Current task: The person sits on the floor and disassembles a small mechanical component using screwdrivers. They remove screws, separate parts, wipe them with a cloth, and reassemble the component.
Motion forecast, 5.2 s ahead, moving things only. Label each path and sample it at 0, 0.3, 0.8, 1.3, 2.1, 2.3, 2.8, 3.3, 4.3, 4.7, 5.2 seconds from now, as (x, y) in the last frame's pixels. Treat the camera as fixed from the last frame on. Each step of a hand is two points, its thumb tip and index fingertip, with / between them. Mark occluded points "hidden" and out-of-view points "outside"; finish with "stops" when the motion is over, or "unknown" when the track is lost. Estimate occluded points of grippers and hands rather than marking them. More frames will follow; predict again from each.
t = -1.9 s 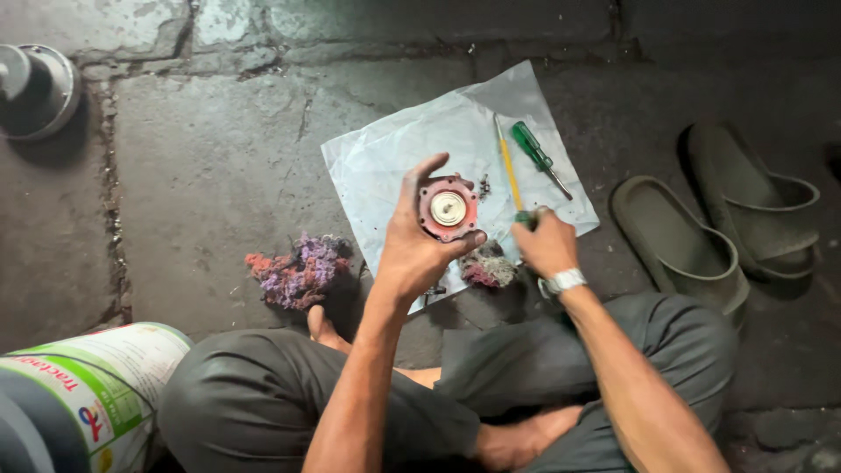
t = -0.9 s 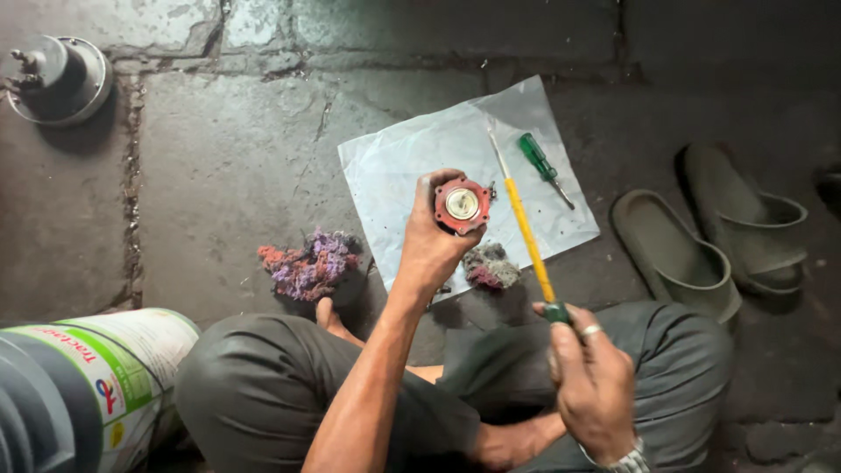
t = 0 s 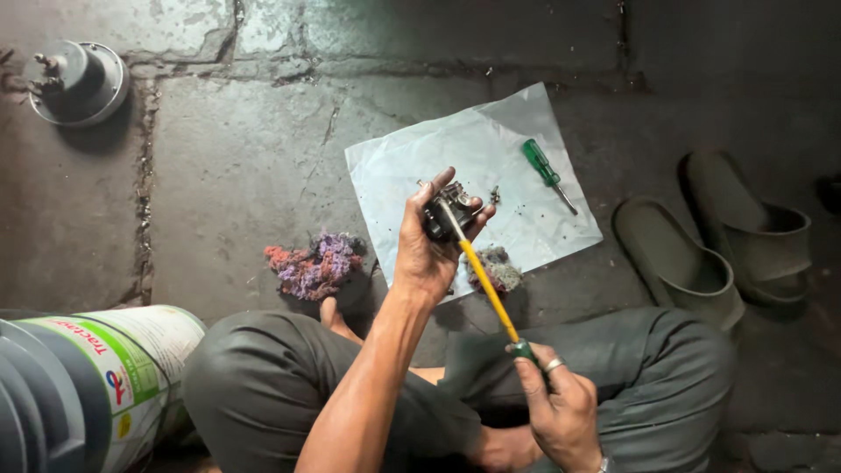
black metal pump body with red diaphragm: (448, 213) (449, 217) (453, 220) (457, 222) (464, 226) (466, 226) (464, 231) (477, 236) (482, 270) (480, 268) (489, 278)
long yellow-shaft screwdriver with green handle: (491, 293) (504, 299) (513, 307) (512, 307) (519, 313) (520, 315) (512, 315) (503, 321) (487, 346) (490, 352) (489, 365)
left hand: (422, 188)/(455, 177) (424, 191)/(458, 184) (432, 194)/(462, 186) (437, 196)/(468, 192) (449, 201)/(477, 197) (453, 201)/(479, 197) (460, 207)/(479, 199) (476, 215)/(494, 205) (487, 256)/(504, 248) (487, 256)/(503, 247) (497, 265)/(511, 256)
right hand: (525, 365)/(523, 346) (535, 368)/(534, 353) (545, 370)/(552, 352) (541, 373)/(541, 360) (558, 365)/(528, 360) (567, 361)/(532, 384) (527, 366)/(530, 349) (499, 350)/(507, 342) (477, 347)/(472, 339) (485, 345)/(482, 338) (478, 354)/(482, 348)

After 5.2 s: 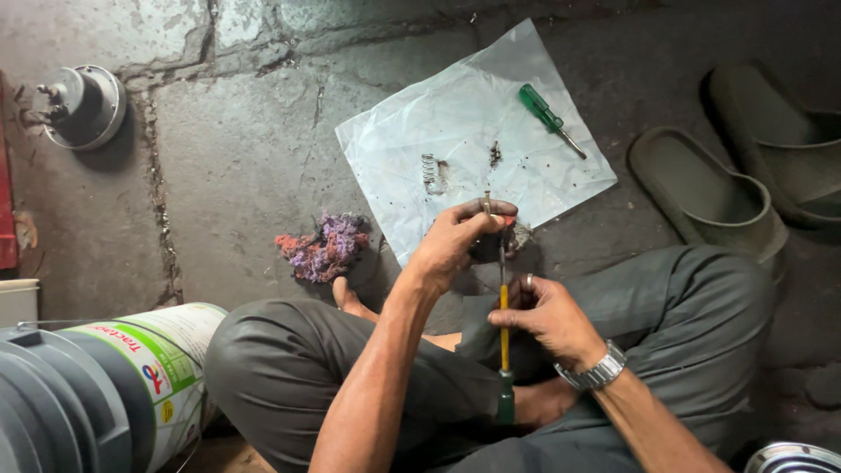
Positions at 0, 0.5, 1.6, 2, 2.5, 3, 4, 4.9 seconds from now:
black metal pump body with red diaphragm: (491, 238) (498, 239) (500, 232) (492, 227) (480, 218) (443, 195) (427, 187) (441, 201)
long yellow-shaft screwdriver with green handle: (505, 325) (516, 323) (527, 328) (524, 321) (516, 315) (541, 297) (588, 265) (532, 331)
left hand: (497, 223)/(513, 212) (501, 222)/(519, 211) (518, 222)/(521, 202) (516, 216)/(490, 199) (502, 206)/(465, 184) (396, 160)/(448, 171) (383, 160)/(429, 148) (407, 166)/(456, 167)
right hand: (492, 315)/(497, 309) (531, 258)/(499, 290) (534, 245)/(522, 279) (541, 240)/(502, 259) (526, 228)/(496, 238) (508, 220)/(487, 252) (579, 217)/(563, 247) (555, 409)/(545, 372)

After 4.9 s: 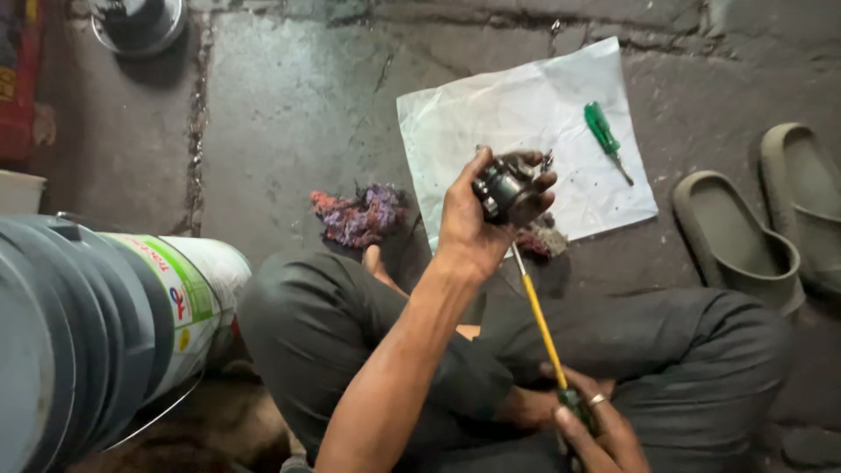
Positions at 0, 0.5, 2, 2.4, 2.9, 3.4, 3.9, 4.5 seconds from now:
black metal pump body with red diaphragm: (507, 192) (504, 197) (520, 205) (561, 244) (573, 318) (593, 299) (592, 310) (582, 308)
long yellow-shaft screwdriver with green handle: (547, 339) (561, 327) (563, 330) (543, 340) (523, 382) (540, 355) (540, 347) (537, 348)
left hand: (481, 150)/(531, 162) (485, 152)/(522, 163) (504, 160)/(544, 175) (563, 198)/(589, 217) (582, 291)/(587, 302) (606, 274)/(612, 281) (609, 292)/(612, 290) (596, 288)/(607, 287)
right hand: (557, 417)/(551, 381) (594, 402)/(599, 363) (617, 370)/(582, 353) (546, 381)/(539, 367) (532, 400)/(513, 380) (551, 366)/(534, 358) (539, 356)/(538, 340) (531, 351)/(542, 345)

